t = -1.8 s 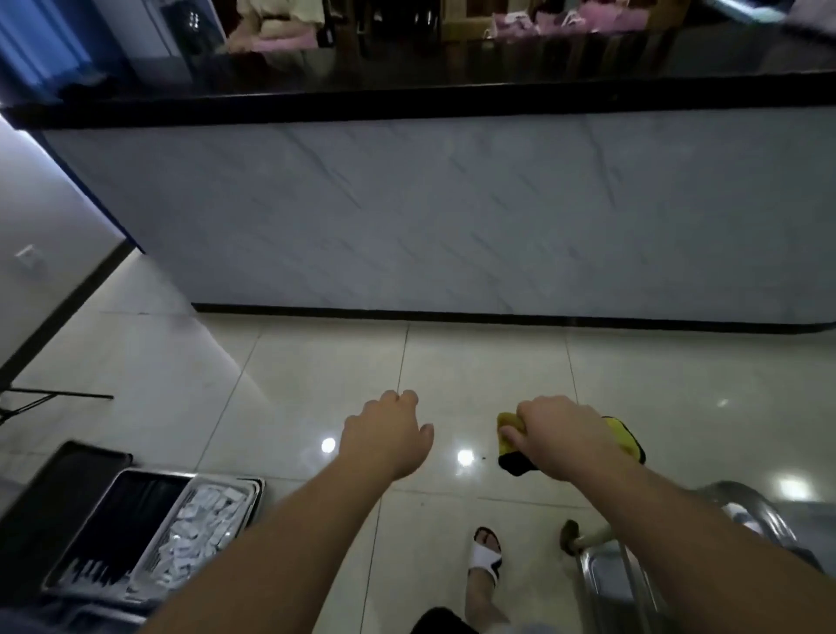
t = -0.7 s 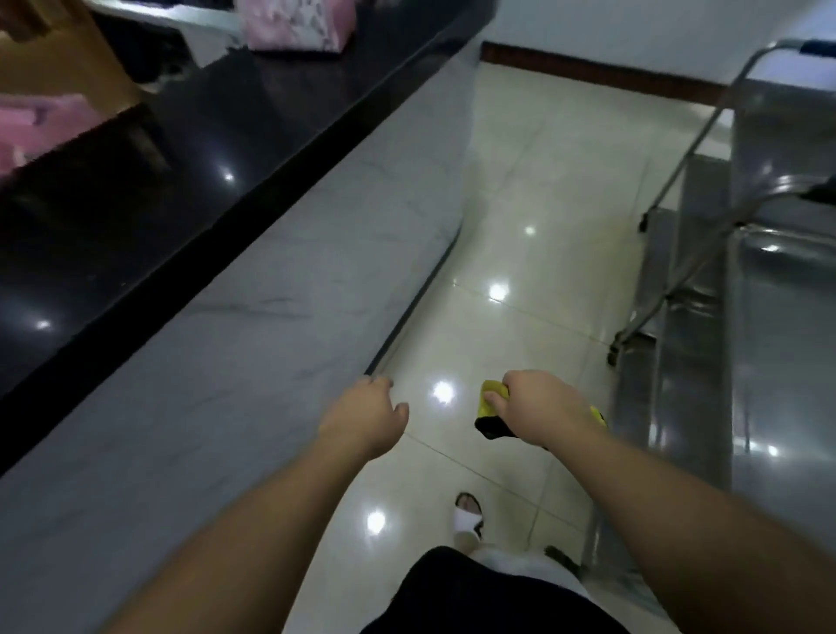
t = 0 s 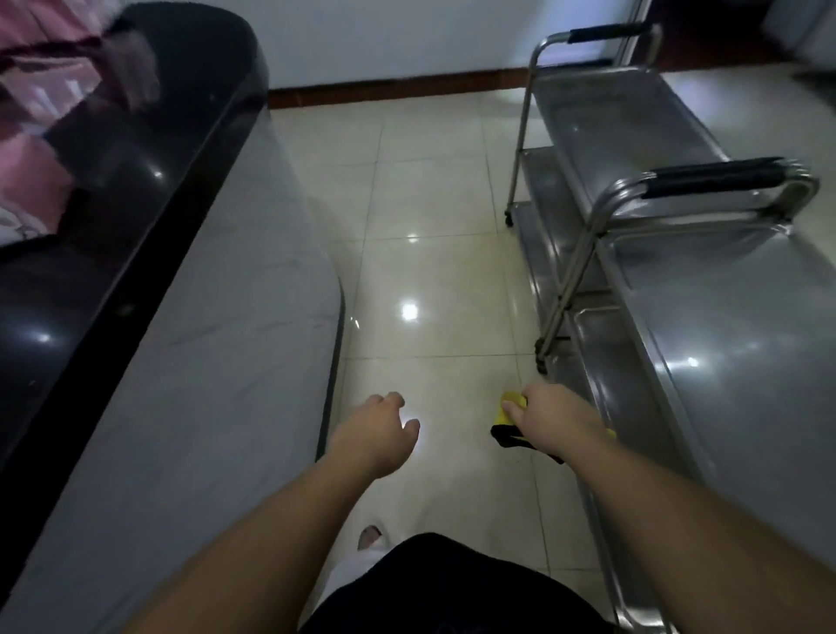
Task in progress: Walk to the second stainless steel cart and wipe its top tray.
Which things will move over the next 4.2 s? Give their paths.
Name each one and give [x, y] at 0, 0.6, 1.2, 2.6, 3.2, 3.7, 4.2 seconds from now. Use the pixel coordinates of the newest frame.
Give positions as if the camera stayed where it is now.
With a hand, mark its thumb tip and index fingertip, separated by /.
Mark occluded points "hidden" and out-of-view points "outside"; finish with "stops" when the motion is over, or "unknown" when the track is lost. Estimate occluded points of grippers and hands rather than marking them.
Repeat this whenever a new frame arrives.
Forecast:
yellow cloth with black trim: [517, 422] [505, 348] [548, 326] [594, 340] [593, 361] [592, 333] [656, 426]
left hand: [414, 417]/[398, 399] [446, 285]/[447, 278] [502, 261]/[507, 256] [554, 330]/[560, 329] [564, 290]/[568, 282] [581, 289]/[580, 288] [582, 291]/[581, 288]
right hand: [510, 398]/[531, 415] [511, 327]/[519, 349] [563, 313]/[558, 335] [598, 332]/[599, 347] [580, 334]/[595, 344] [576, 310]/[594, 307] [659, 396]/[683, 414]

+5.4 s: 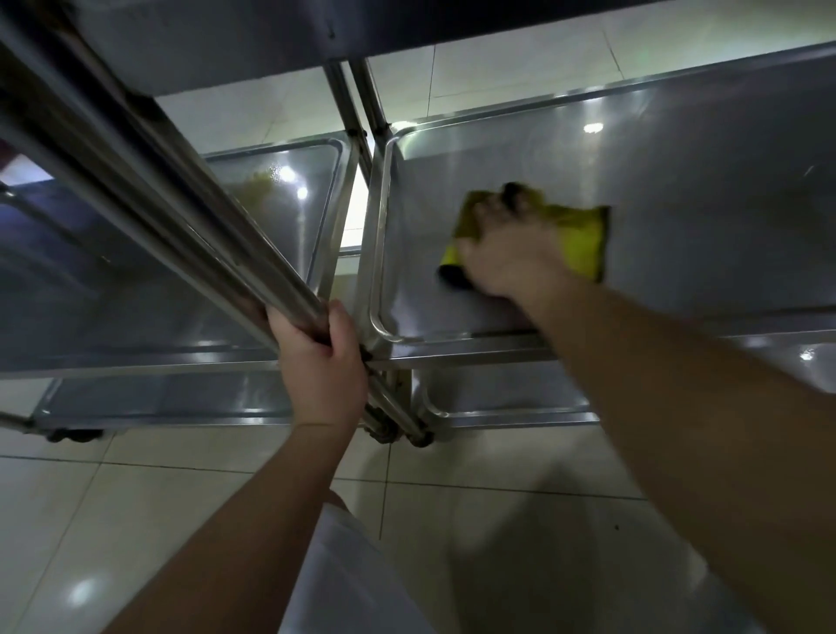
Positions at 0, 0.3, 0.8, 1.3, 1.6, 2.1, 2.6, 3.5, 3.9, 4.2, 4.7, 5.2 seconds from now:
yellow cloth with black trim: [533, 238] [428, 289] [725, 285] [721, 286] [722, 287] outside outside outside outside outside outside outside
left hand: [332, 305]/[306, 294] [331, 301]/[297, 285] [331, 301]/[309, 293] [437, 407]/[426, 381] [547, 311]/[536, 288] [607, 277]/[584, 246] [620, 274]/[589, 240] [622, 284]/[583, 251] stops
right hand: [464, 236]/[486, 209] [363, 313]/[358, 273] [632, 291]/[636, 248] [631, 289]/[633, 245] [634, 289]/[634, 243] [797, 274]/[784, 230] [822, 170]/[830, 148] outside [787, 162]/[778, 127] outside [809, 249]/[815, 201] outside

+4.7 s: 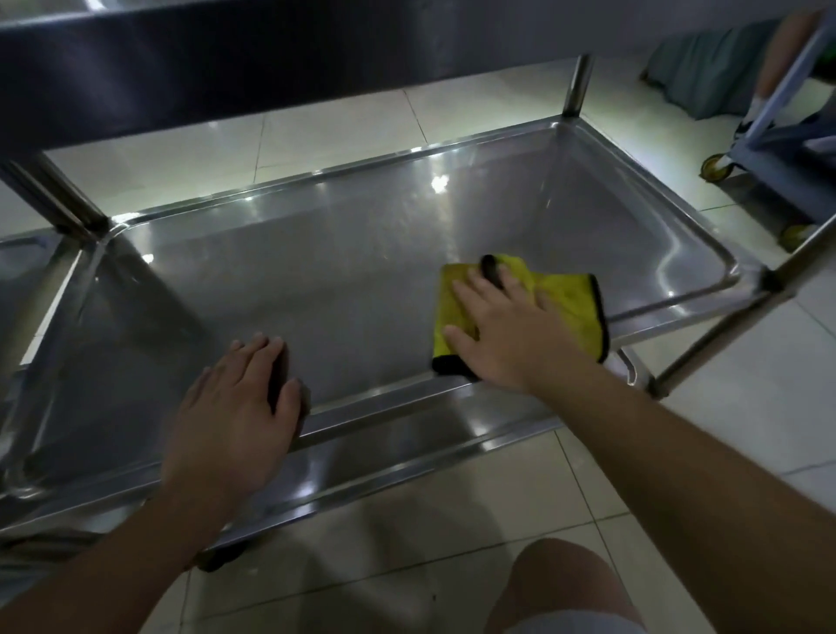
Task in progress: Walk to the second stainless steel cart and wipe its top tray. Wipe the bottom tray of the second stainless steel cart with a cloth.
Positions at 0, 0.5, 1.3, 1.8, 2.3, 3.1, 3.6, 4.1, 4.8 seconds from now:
yellow cloth with black trim: [522, 314] [698, 265] [396, 396] [370, 541] [355, 548] [245, 503] [245, 500] [389, 421] [307, 418]
left hand: [291, 379]/[274, 342] [292, 380]/[277, 342] [286, 371]/[274, 337] [291, 387]/[284, 345] [218, 599]/[240, 546] [157, 580]/[157, 564] [159, 545]/[162, 536] stops
right hand: [450, 322]/[462, 276] [632, 254]/[661, 250] [378, 367]/[423, 386] [343, 507]/[387, 526] [335, 509]/[364, 540] [239, 479]/[264, 500] [197, 540]/[206, 509] [343, 421]/[368, 389] [258, 436]/[273, 398]

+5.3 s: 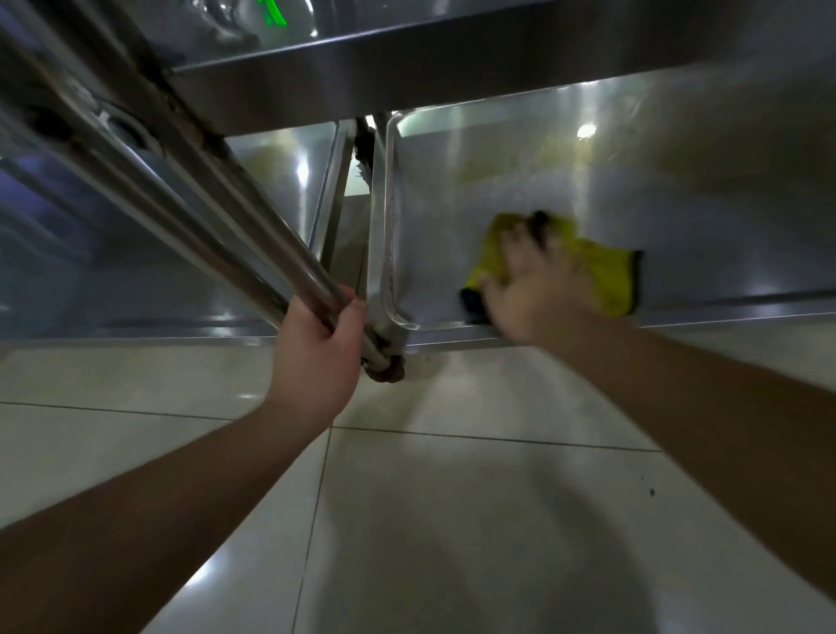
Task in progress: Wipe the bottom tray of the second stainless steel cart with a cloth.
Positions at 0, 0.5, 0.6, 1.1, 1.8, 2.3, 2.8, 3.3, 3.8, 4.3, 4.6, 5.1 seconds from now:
yellow cloth with black trim: [555, 268] [601, 286] [687, 278] [726, 274] [727, 275] outside outside outside [788, 222] [810, 282] outside outside
left hand: [354, 299]/[359, 303] [359, 298]/[356, 295] [356, 297]/[354, 295] [409, 432]/[408, 413] [617, 281]/[599, 268] [667, 281]/[640, 245] [672, 280]/[645, 242] [666, 281]/[631, 258] [664, 284]/[632, 258] [658, 278]/[630, 258] [665, 280]/[632, 257] [664, 285]/[632, 254]
right hand: [488, 271]/[513, 229] [534, 307]/[534, 264] [619, 295]/[617, 250] [652, 287]/[650, 246] [650, 282]/[650, 238] outside [832, 200]/[833, 173] outside [728, 245]/[707, 200] [749, 320]/[727, 291] outside [823, 212]/[794, 180]

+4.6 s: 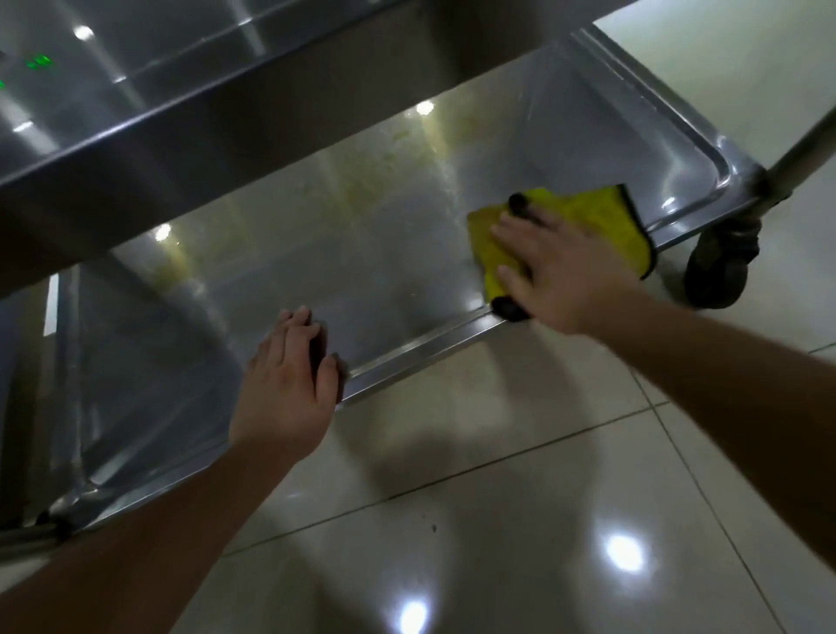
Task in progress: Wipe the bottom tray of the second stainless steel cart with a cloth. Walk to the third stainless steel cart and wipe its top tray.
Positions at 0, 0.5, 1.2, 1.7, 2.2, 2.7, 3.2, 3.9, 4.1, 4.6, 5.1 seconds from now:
yellow cloth with black trim: [564, 246] [493, 224] [640, 215] [438, 333] [409, 484] outside hidden hidden hidden hidden hidden
left hand: [328, 355]/[315, 329] [329, 360]/[314, 327] [324, 364]/[311, 330] [318, 349]/[311, 332] [255, 459]/[260, 435] outside unknown
right hand: [500, 272]/[497, 235] [431, 249]/[431, 208] [560, 204]/[604, 174] [371, 357]/[399, 340] [313, 486]/[362, 477] outside unknown

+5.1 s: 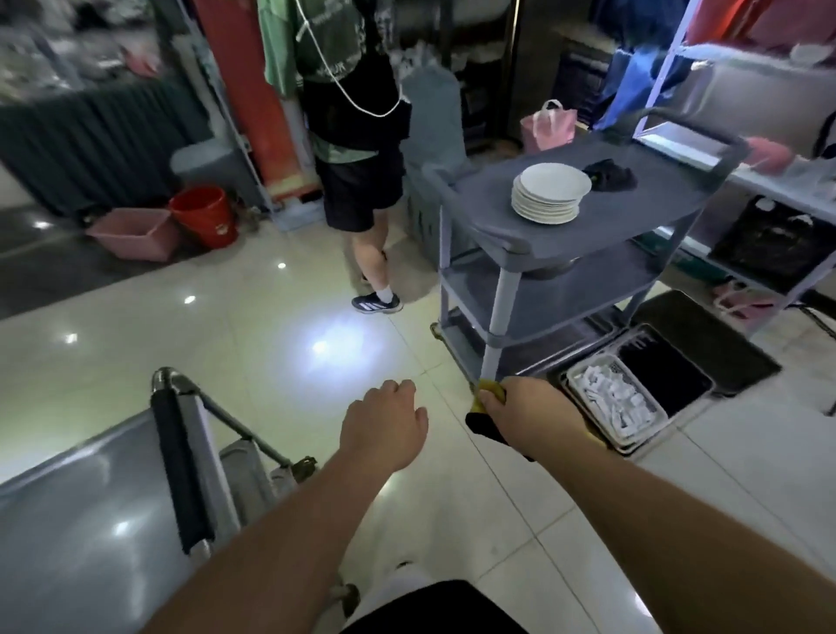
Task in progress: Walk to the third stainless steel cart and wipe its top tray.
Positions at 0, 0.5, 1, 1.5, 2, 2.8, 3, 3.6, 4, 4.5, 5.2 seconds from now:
yellow cloth with black trim: [489, 410] [386, 299] [326, 233] [214, 209] [85, 216] outside outside [14, 384] [78, 416] [182, 455] [247, 486]
left hand: [421, 404]/[410, 389] [338, 313]/[330, 310] [273, 251]/[268, 250] [175, 243]/[164, 250] [41, 254]/[31, 264] outside [17, 344]/[22, 364] [99, 367]/[115, 381] [142, 387]/[157, 397] [221, 427]/[232, 435] [273, 457]/[285, 452]
right hand: [481, 389]/[504, 408] [376, 285]/[397, 298] [320, 223]/[336, 231] [205, 202]/[223, 204] [70, 214]/[90, 211] outside outside [11, 393]/outside [81, 423]/[69, 419] [186, 458]/[179, 459] [247, 487]/[246, 493]

